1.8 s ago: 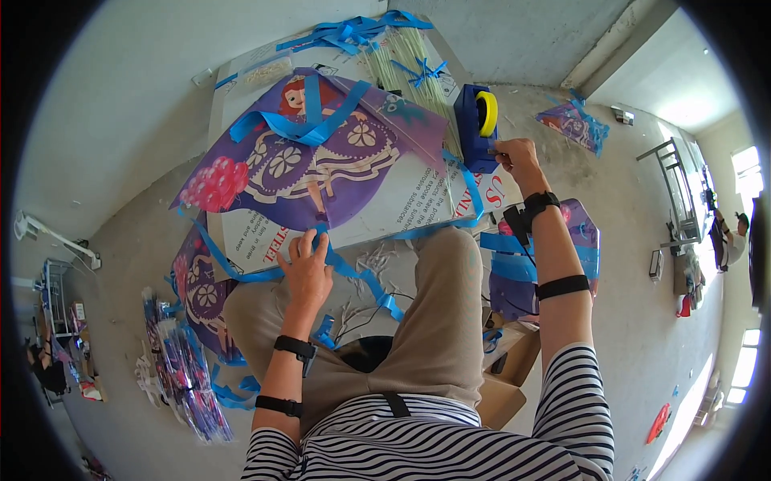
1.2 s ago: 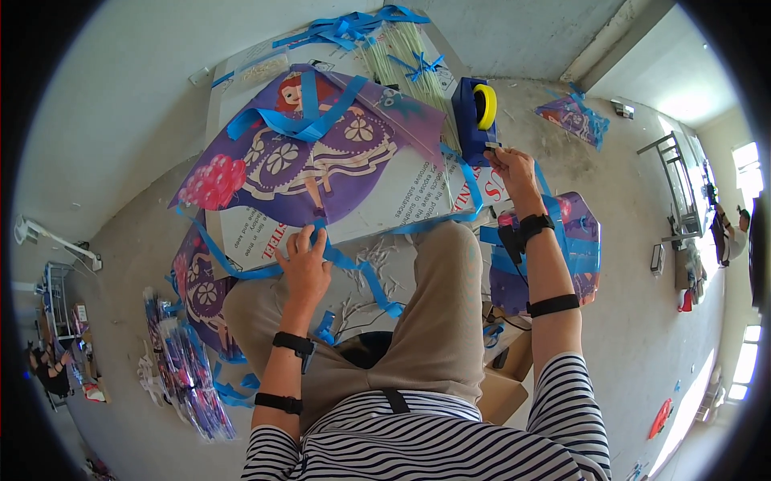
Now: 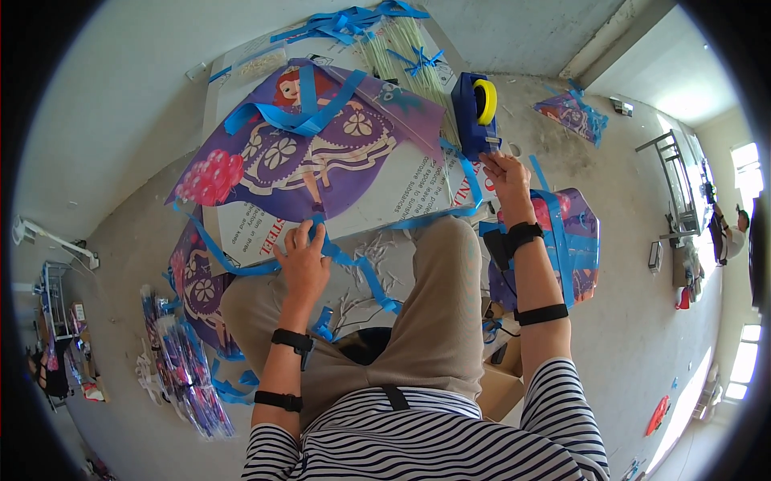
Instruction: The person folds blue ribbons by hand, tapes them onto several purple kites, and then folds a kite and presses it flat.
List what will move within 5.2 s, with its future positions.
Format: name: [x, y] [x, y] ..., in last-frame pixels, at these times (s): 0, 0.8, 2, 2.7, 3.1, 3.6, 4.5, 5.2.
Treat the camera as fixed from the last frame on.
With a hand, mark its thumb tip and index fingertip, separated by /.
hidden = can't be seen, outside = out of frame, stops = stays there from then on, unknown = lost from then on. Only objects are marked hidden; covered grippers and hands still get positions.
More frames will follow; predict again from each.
piece of clear tape: [493, 149] [489, 150] [472, 157] [316, 210] stops
right hand: [498, 152]/[495, 151] [486, 149]/[487, 163] [470, 157]/[470, 160] [328, 199]/[327, 199] [325, 203]/[323, 203] [323, 196]/[323, 195] [326, 205]/[324, 206] [322, 202]/[320, 202]

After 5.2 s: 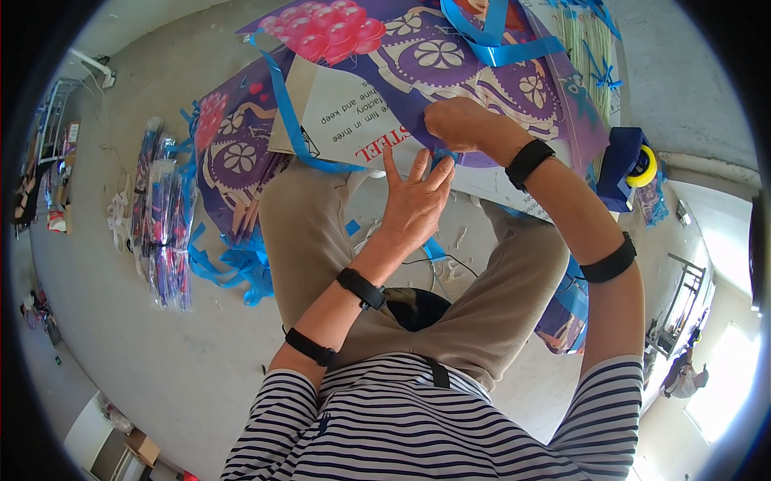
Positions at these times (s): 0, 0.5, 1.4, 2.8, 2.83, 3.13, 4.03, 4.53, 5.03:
blue ribbon strip: [496, 55] [496, 55] [496, 55] [496, 48] [498, 49] [494, 36] [479, 319] [539, 325] [467, 286]
left hand: [435, 193]/[447, 172] [433, 191]/[446, 170] [427, 194]/[444, 167] [419, 227]/[425, 198] [419, 228]/[424, 199] [410, 229]/[413, 202] [496, 271]/[512, 246] [458, 357]/[459, 340] [502, 226]/[520, 203]
right hand: [451, 135]/[447, 133] [460, 107]/[463, 97] [448, 137]/[463, 137] [477, 68]/[478, 62] [480, 67]/[480, 62] [511, 42]/[511, 34] [450, 339]/[450, 333] [523, 306]/[514, 276] [437, 281]/[434, 277]

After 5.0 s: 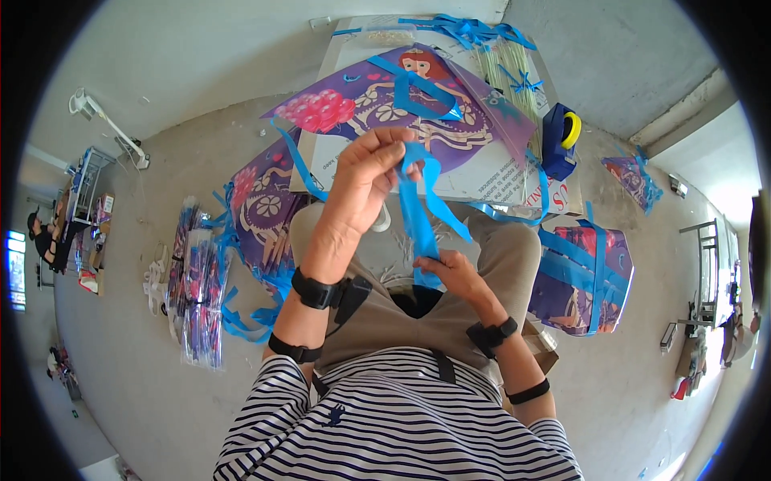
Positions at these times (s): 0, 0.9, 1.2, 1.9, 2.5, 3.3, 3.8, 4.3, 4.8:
blue ribbon strip: [418, 222] [432, 235] [418, 223] [431, 222] [432, 252] [431, 254] [431, 255] [432, 255] [429, 262]
left hand: [399, 150]/[410, 141] [415, 223]/[422, 225] [408, 195]/[409, 193] [425, 204]/[421, 187] [434, 209]/[436, 189] stops
right hand: [421, 265]/[421, 267] [419, 235]/[407, 241] [416, 246]/[402, 244] [428, 222]/[425, 228] [431, 243]/[425, 239] [430, 242]/[425, 238] [431, 239]/[424, 234] [431, 239]/[425, 236] [454, 197]/[446, 179]

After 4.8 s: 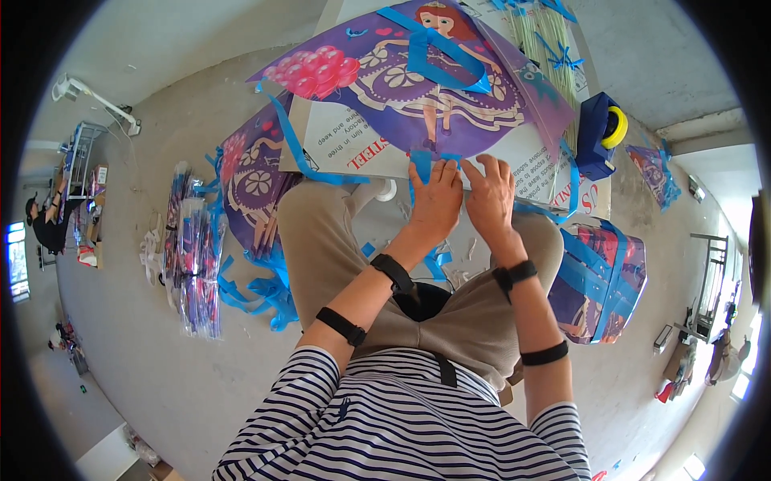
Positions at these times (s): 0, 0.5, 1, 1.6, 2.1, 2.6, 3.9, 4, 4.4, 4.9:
blue ribbon strip: [438, 257] [440, 258] [443, 240] [453, 237] stops
left hand: [450, 195]/[456, 172] [448, 198]/[454, 172] [450, 202]/[449, 172] [447, 207]/[448, 172] stops
right hand: [475, 185]/[468, 164] [477, 180]/[459, 157] [490, 172]/[485, 145] [608, 152]/[605, 156] [608, 169]/[604, 177] [603, 173]/[598, 176] [596, 176]/[595, 179] [595, 175]/[594, 178] [587, 173]/[588, 186] [593, 173]/[592, 176]

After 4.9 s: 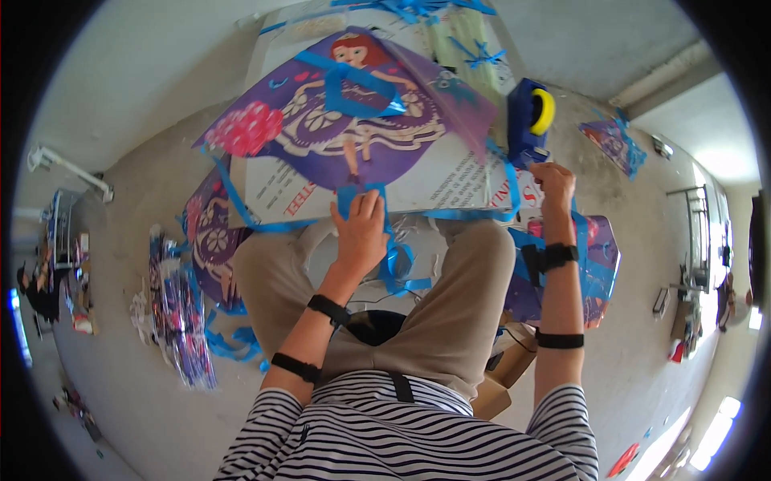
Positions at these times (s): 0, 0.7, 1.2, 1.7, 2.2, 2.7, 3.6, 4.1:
blue ribbon strip: [398, 261] [380, 193] stops
piece of clear tape: [530, 167] [367, 177] [368, 185] [368, 185] [369, 185] [369, 186] [368, 184] [373, 180]
right hand: [528, 164]/[529, 166] [387, 162]/[387, 166] [384, 167]/[375, 165] [384, 168]/[376, 166] [383, 171]/[381, 170] [384, 168]/[366, 154] [380, 168]/[370, 164] [374, 154]/[383, 147]

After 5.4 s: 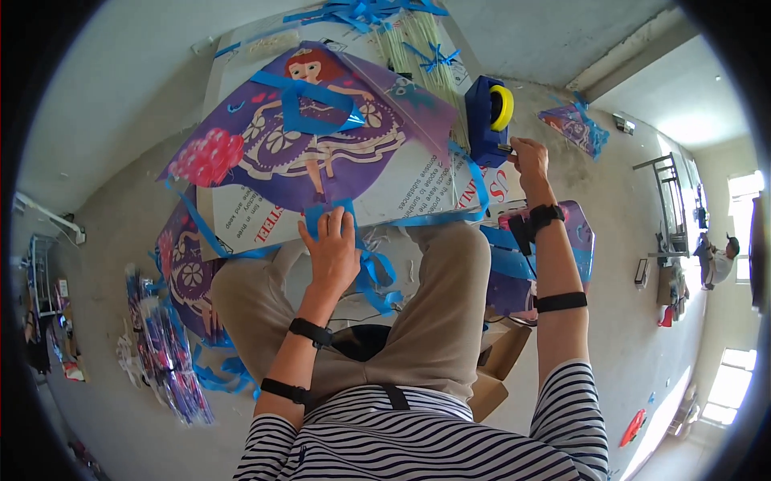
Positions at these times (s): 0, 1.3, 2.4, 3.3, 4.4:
blue ribbon strip: [376, 268] [381, 270] [374, 271] [349, 206] hidden
piece of clear tape: [506, 149] [502, 158] [435, 172] [342, 199] [340, 199]
right hand: [513, 138]/[514, 140] [510, 156]/[505, 164] [432, 167]/[431, 169] [357, 183]/[356, 187] [356, 186]/[354, 188]

